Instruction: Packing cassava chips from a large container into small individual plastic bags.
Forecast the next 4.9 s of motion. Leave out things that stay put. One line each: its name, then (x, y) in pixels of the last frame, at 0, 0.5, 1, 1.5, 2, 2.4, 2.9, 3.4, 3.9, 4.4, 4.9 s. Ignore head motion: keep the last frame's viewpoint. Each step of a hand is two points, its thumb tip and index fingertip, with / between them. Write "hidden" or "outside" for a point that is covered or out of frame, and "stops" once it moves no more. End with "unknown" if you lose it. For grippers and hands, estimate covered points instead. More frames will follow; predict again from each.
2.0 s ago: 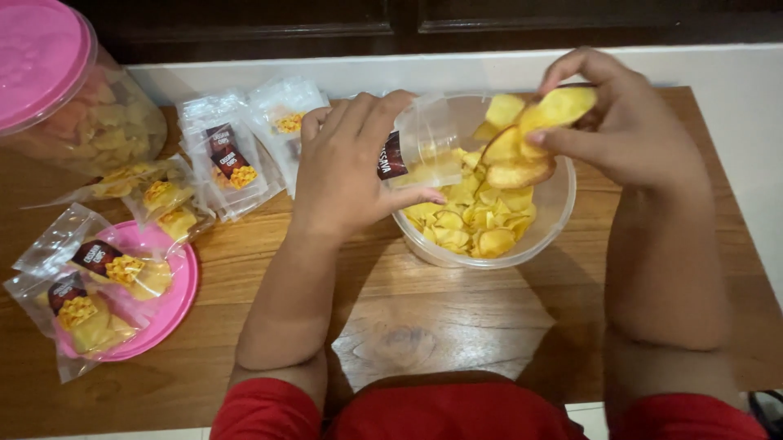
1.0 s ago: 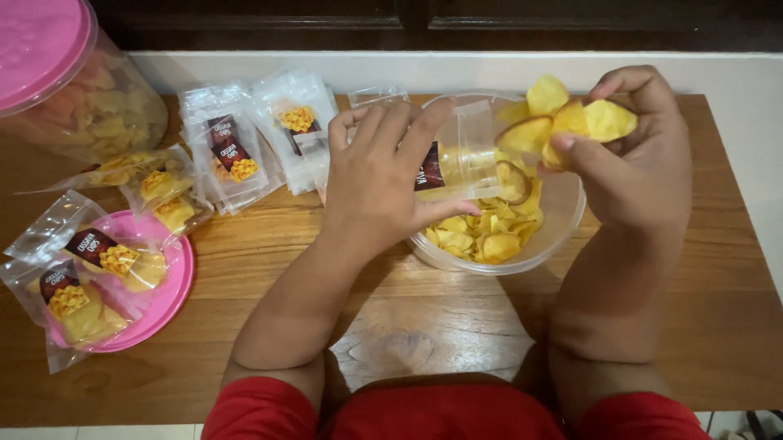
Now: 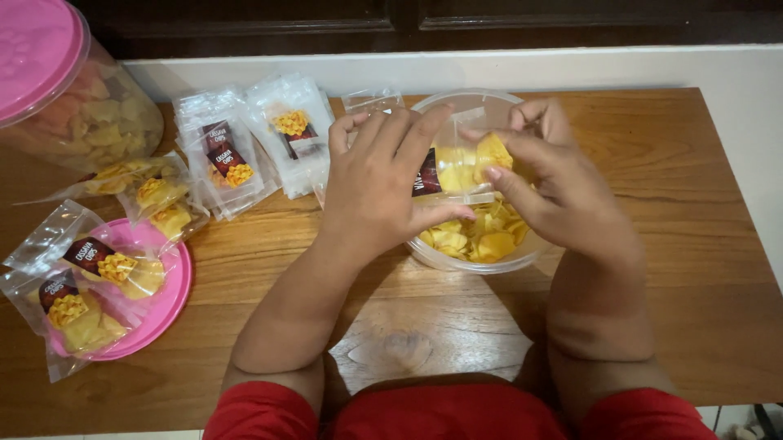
handful of yellow cassava chips: (487, 156) (487, 159) (479, 171) (456, 173) hidden hidden hidden hidden hidden hidden hidden
large round brown-edged chip: (506, 182) (506, 182) (506, 182) (506, 182) (506, 182) (506, 182) (503, 187) (520, 169) (540, 176) (538, 207) (578, 302)
left hand: (484, 222)/(447, 113) (486, 219)/(448, 112) (485, 226)/(454, 120) (487, 225)/(457, 112) (478, 218)/(439, 105) (471, 220)/(430, 102) (472, 221)/(425, 98) (470, 222)/(421, 98) (473, 230)/(428, 102) stops
right hand: (487, 172)/(466, 128) (484, 175)/(489, 148) (489, 175)/(495, 151) (535, 142)/(569, 121) (626, 87)/(549, 60) (569, 138)/(533, 106) (511, 198)/(483, 165) (524, 158)/(533, 140) (548, 163)/(568, 157) (558, 205)/(575, 228) (617, 279)/(601, 239)

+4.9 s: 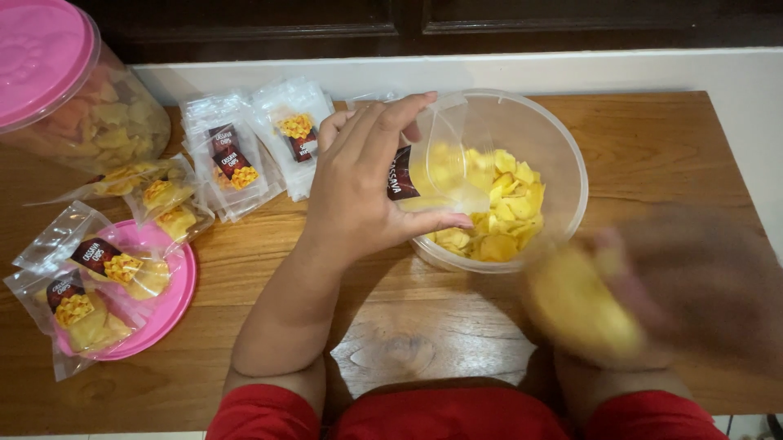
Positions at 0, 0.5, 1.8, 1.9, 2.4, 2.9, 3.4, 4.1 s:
clear zip bag with cassava chips label: (418, 164) (422, 190) (416, 158) (380, 125) (379, 138) (378, 141) (389, 138) (385, 142)
large round brown-edged chip: (581, 303) (572, 226) hidden hidden hidden hidden hidden hidden
left hand: (475, 235)/(430, 104) (481, 247)/(446, 128) (482, 203)/(416, 102) (451, 178)/(356, 83) (441, 196)/(333, 87) (442, 198)/(330, 91) (453, 201)/(348, 91) (451, 204)/(341, 88)
right hand: (621, 280)/(605, 240) (585, 230)/(626, 257) (564, 177)/(484, 151) (641, 144)/(516, 131) (618, 149)/(557, 142) (467, 196)/(452, 152) (481, 251)/(457, 212) (522, 243)/(480, 234)

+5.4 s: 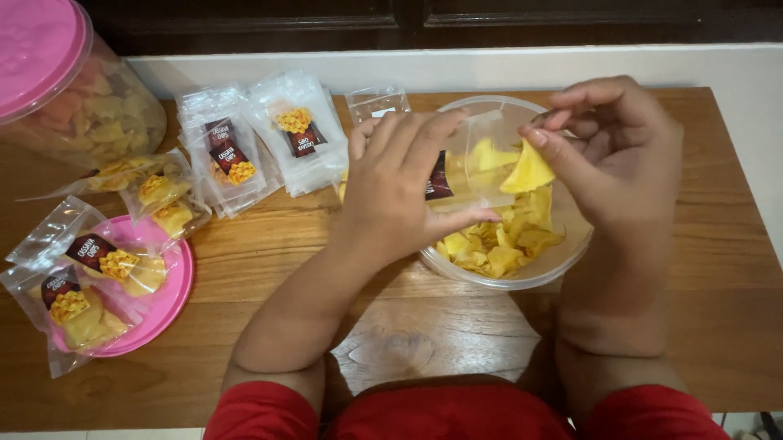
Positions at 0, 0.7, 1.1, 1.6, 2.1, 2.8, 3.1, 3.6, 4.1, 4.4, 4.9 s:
clear zip bag with cassava chips label: (440, 171) (446, 176) (444, 174) (440, 168) (284, 119) (354, 139) (372, 150) (407, 163) (429, 168) (425, 167) (431, 171)
few yellow cassava chip pieces: (516, 165) (520, 171) (470, 175) (457, 169) hidden hidden hidden hidden hidden hidden hidden
small bunch of yellow cassava chips: hidden hidden hidden hidden hidden hidden hidden (506, 208) (522, 191) (522, 154) (472, 170)
left hand: (503, 221)/(463, 118) (507, 233)/(471, 125) (507, 228)/(468, 125) (503, 224)/(463, 113) (259, 162)/(268, 36) (394, 226)/(331, 75) (410, 235)/(349, 88) (459, 232)/(401, 96) (480, 233)/(439, 105) (482, 224)/(442, 111) (487, 231)/(457, 116)
right hand: (528, 133)/(553, 108) (532, 132)/(560, 119) (509, 171)/(512, 161) (511, 173)/(522, 164) (479, 219)/(466, 167) (490, 261)/(453, 215) (474, 257)/(462, 227) (497, 241)/(478, 205) (498, 200)/(479, 193) (512, 159)/(507, 147) (484, 175)/(485, 159)

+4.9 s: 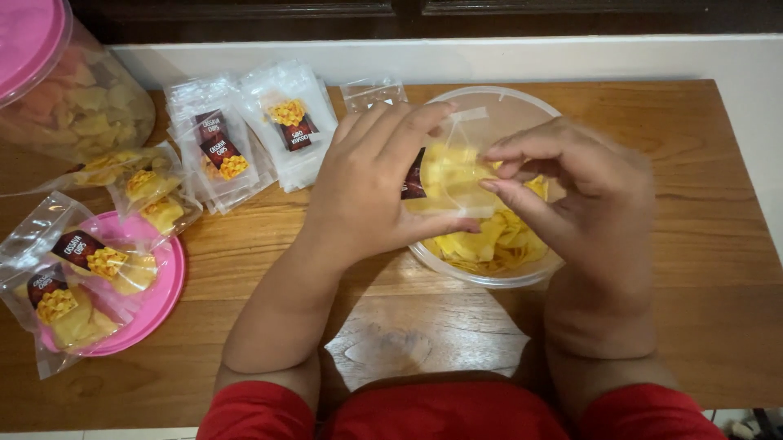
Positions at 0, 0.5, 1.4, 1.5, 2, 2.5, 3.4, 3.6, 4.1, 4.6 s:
clear zip bag with cassava chips label: (428, 169) (296, 145) (366, 183) (372, 177) (412, 164) (445, 168) (395, 143) (252, 176) (457, 183) (474, 150)
small bunch of yellow cassava chips: hidden hidden hidden (448, 216) (527, 148) (506, 157) (411, 159) (212, 166) hidden hidden
left hand: (486, 232)/(456, 111) (291, 188)/(299, 66) (392, 297)/(346, 108) (397, 293)/(353, 108) (470, 237)/(429, 116) (500, 223)/(457, 116) (432, 241)/(384, 88) (109, 249)/(255, 55) (495, 267)/(443, 108) (483, 195)/(445, 85)
right hand: (484, 173)/(485, 157) (465, 210)/(455, 159) (453, 247)/(416, 200) (450, 239)/(423, 204) (523, 175)/(522, 136) (509, 161)/(515, 138) (541, 168)/(567, 179) (527, 172)/(544, 172) (465, 214)/(467, 115) (477, 186)/(508, 90)

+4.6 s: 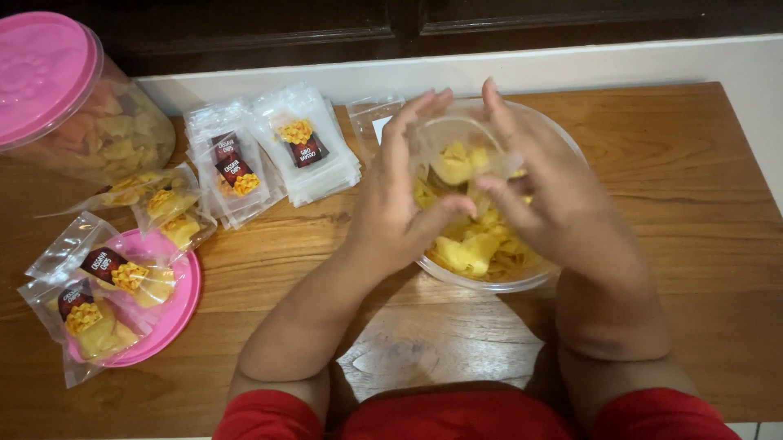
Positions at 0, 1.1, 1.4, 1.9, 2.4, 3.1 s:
clear zip bag with cassava chips label: (462, 156) (467, 191) (468, 194) (472, 208) (462, 193) (297, 164)
left hand: (473, 198)/(432, 97) (448, 178)/(462, 155) (448, 181)/(475, 164) (465, 199)/(472, 193) (412, 177)/(443, 153) (260, 124)/(283, 118)
right hand: (469, 191)/(489, 98) (495, 170)/(509, 179) (483, 184)/(498, 176) (474, 199)/(480, 187) (500, 168)/(519, 170) (535, 171)/(560, 101)

